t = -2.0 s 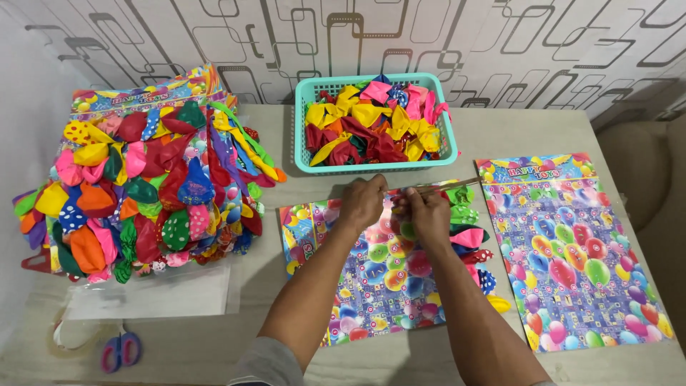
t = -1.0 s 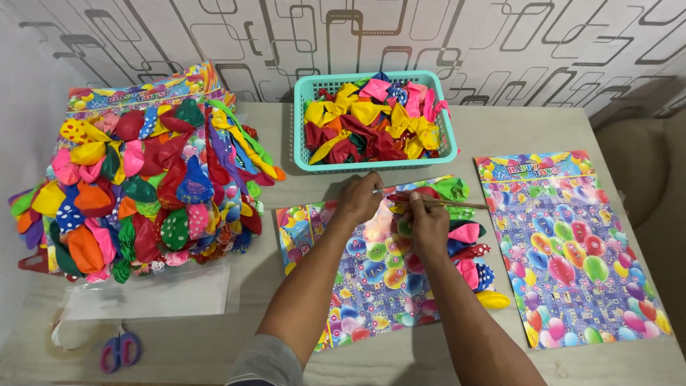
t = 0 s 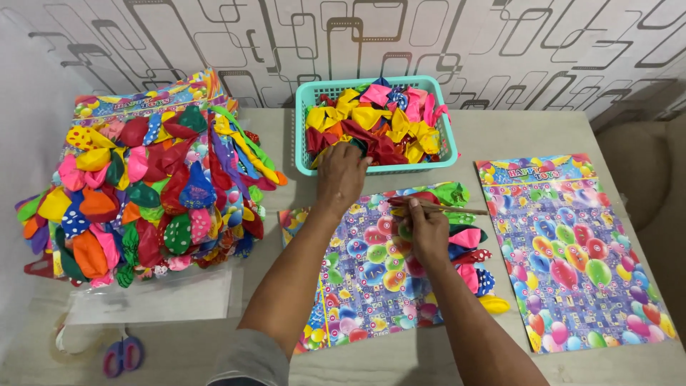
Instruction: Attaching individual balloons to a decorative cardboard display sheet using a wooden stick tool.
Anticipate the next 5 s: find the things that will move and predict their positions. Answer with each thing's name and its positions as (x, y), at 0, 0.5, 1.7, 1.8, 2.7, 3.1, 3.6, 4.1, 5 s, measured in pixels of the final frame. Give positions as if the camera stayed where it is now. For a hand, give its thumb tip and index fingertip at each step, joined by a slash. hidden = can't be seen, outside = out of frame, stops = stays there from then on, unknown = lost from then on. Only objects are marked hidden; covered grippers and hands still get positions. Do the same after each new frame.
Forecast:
wooden stick tool: (446, 209) (447, 208) (441, 187) (435, 190) (435, 202) (440, 206) (439, 214) (441, 218) (464, 215)
dark green balloon: hidden (359, 140) (391, 162) (389, 170) (390, 195) (391, 197) (392, 205) (394, 209) (401, 215)
left hand: (369, 160)/(358, 157) (368, 150)/(359, 146) (373, 171)/(388, 158) (376, 173)/(391, 161) (386, 200)/(383, 192) (382, 202)/(383, 198) (378, 209)/(383, 204) (384, 207)/(384, 206) (394, 215)/(397, 209)
right hand: (412, 200)/(402, 205) (411, 201)/(401, 201) (404, 189)/(394, 199) (401, 189)/(393, 204) (414, 202)/(399, 200) (418, 202)/(402, 200) (418, 211)/(402, 209) (417, 213)/(403, 212) (429, 208)/(417, 204)

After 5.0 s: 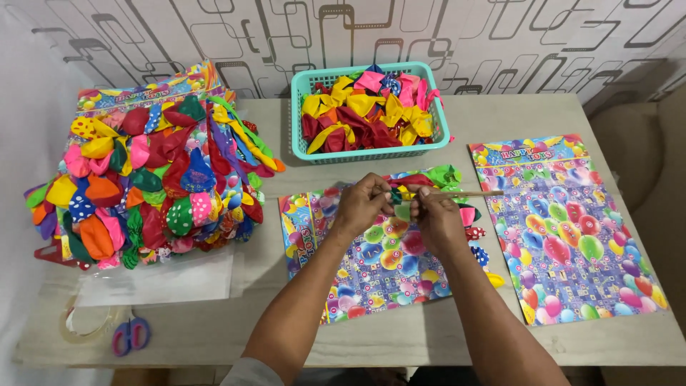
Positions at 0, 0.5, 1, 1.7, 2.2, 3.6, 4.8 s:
wooden stick tool: (457, 194) (452, 198) (448, 192) (441, 194) (433, 198) (443, 194) (474, 189)
dark green balloon: (396, 196) (398, 198) (399, 201) (402, 210) (399, 211) (405, 208) (410, 202)
left hand: (388, 196)/(391, 190) (388, 197)/(393, 194) (390, 201)/(395, 195) (354, 188)/(350, 187) (363, 179)/(362, 182) (368, 174)/(361, 175) (367, 192)/(368, 177)
right hand: (423, 188)/(411, 185) (417, 190)/(408, 185) (413, 191)/(405, 193) (399, 198)/(399, 208) (394, 200)/(400, 210) (407, 196)/(404, 211) (443, 181)/(431, 179)

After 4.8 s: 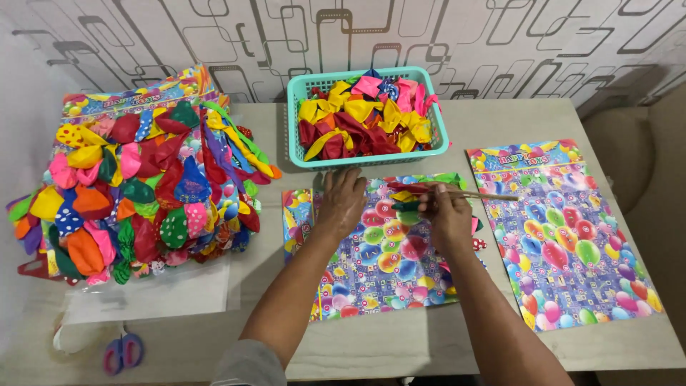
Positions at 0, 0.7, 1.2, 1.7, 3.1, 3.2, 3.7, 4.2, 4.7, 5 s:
wooden stick tool: (472, 194) (457, 203) (455, 203) (450, 199) (450, 195) (449, 196) (449, 191) (445, 180) (450, 199) (444, 209)
dark green balloon: (407, 207) (416, 195) stops
blue polka-dot balloon: (389, 89) (389, 89) (389, 89) (389, 89) (392, 84) (390, 86) (389, 83) (402, 161) (404, 198) (405, 204)
left hand: (364, 197)/(364, 182) (376, 223)/(369, 197) (361, 169)/(350, 159) (362, 167)/(346, 156) (397, 112)/(395, 105) (395, 111)/(392, 107) (377, 85)/(386, 75) (399, 154)/(398, 145) (407, 206)/(398, 190) (408, 206)/(405, 199)
right hand: (441, 186)/(429, 184) (430, 197)/(417, 196) (431, 197)/(416, 198) (427, 198)/(415, 197) (424, 194)/(410, 198) (423, 191)/(408, 201) (426, 192)/(410, 199) (428, 179)/(411, 179) (433, 195)/(412, 186) (425, 206)/(405, 193)

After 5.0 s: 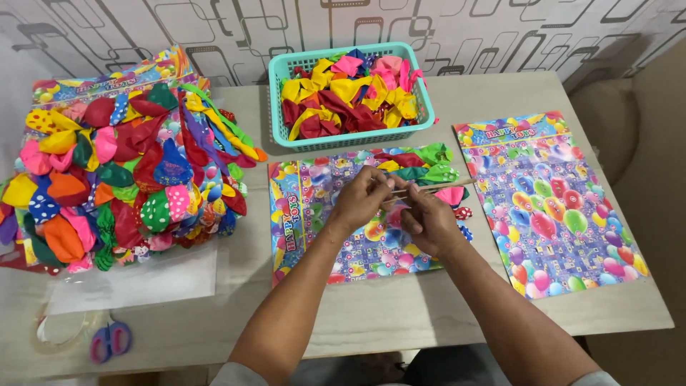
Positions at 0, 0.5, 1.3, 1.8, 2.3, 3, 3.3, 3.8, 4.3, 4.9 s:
wooden stick tool: (433, 187) (438, 193) (436, 191) (435, 192) (448, 186) (443, 187) (510, 170) (435, 176) (428, 178) (423, 185)
blue polka-dot balloon: (393, 183) (395, 193) (389, 182) (389, 185) (393, 192) (390, 190) (432, 198) (389, 187) stops
left hand: (397, 185)/(394, 178) (400, 189)/(389, 182) (379, 183)/(380, 177) (378, 186)/(377, 179) (380, 189)/(384, 185) (384, 196)/(384, 188) (362, 188)/(361, 181) (354, 177)/(344, 155) (349, 158)/(342, 161) (362, 156)/(359, 157)
right hand: (414, 184)/(394, 173) (413, 193)/(391, 202) (415, 193)/(399, 185) (414, 193)/(396, 193) (416, 182)/(401, 177) (410, 186)/(398, 188) (465, 161)/(452, 161) (391, 182)/(383, 193) (382, 187)/(382, 196) (380, 190)/(375, 195)

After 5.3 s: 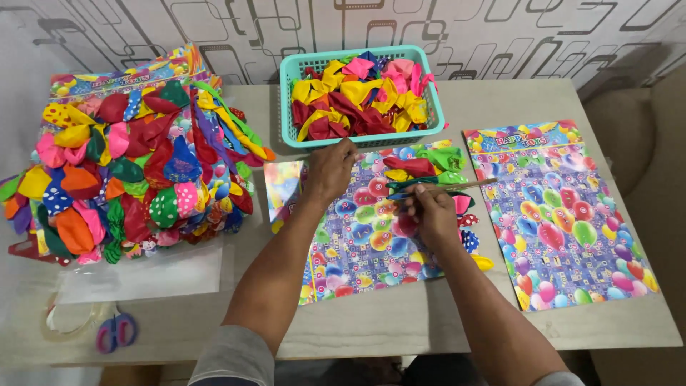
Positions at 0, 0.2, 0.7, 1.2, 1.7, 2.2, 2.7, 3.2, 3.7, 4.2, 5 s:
wooden stick tool: (452, 188) (440, 187) (457, 185) (457, 186) (474, 171) (459, 177) (467, 180) (466, 180) (468, 181) (459, 175) (431, 189)
blue polka-dot balloon: (399, 196) (395, 197) (398, 192) (404, 191) (406, 185) (402, 186) (406, 186) stops
red balloon: hidden hidden hidden hidden hidden hidden hidden hidden (317, 130) (347, 175) (388, 217)
left hand: (358, 154)/(355, 158) (358, 157)/(355, 159) (364, 156)/(358, 153) (383, 227)/(377, 198) (384, 218)/(378, 191) (383, 219)/(378, 193) (373, 215)/(372, 196) (340, 146)/(327, 136) (324, 127)/(318, 125) (344, 170)/(339, 156) (377, 215)/(382, 198)
right hand: (420, 186)/(409, 188) (399, 189)/(389, 203) (426, 180)/(412, 182) (429, 181)/(414, 182) (444, 163)/(426, 163) (432, 173)/(415, 174) (444, 173)/(423, 171) (442, 172)/(422, 172) (445, 173)/(424, 172) (436, 173)/(421, 167) (412, 199)/(398, 204)

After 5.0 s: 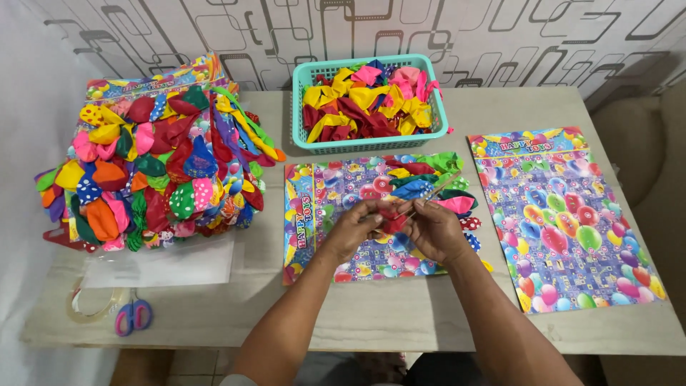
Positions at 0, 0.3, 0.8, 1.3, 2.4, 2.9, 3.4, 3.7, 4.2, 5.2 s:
wooden stick tool: (434, 193) (448, 196) (460, 195) (470, 189) (453, 207) (470, 198) (446, 185) (444, 188) (448, 187) (442, 188)
red balloon: (392, 219) (409, 225) (410, 224) (416, 218) (404, 218) (409, 216) (406, 211) stops
left hand: (381, 217)/(387, 201) (388, 221)/(388, 219) (387, 215)/(389, 212) (392, 215)/(393, 209) (394, 209)/(389, 204) (392, 205)/(392, 203) (374, 196)/(371, 178) (370, 221)/(362, 203) (371, 221)/(363, 203) (355, 214)/(355, 207)
right hand: (416, 202)/(402, 206) (431, 206)/(416, 213) (440, 203)/(427, 209) (441, 199)/(428, 206) (410, 205)/(401, 203) (432, 200)/(424, 207) (403, 193)/(402, 206) (401, 194)/(401, 208) (406, 192)/(401, 206) (399, 196)/(397, 212)

